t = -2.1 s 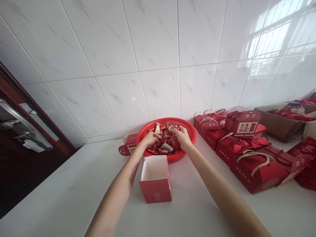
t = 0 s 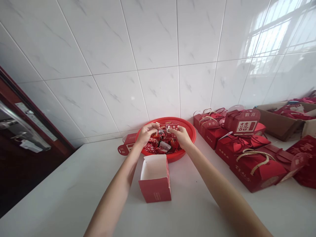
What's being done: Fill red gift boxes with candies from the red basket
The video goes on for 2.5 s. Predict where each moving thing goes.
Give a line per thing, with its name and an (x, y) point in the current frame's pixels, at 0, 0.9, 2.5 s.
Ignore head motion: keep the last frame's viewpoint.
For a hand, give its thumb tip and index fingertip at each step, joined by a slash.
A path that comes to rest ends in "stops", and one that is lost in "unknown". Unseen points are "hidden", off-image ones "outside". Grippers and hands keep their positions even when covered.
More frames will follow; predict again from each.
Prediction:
left hand: (158, 130)/(158, 129) (165, 133)/(163, 129) (164, 133)/(163, 130)

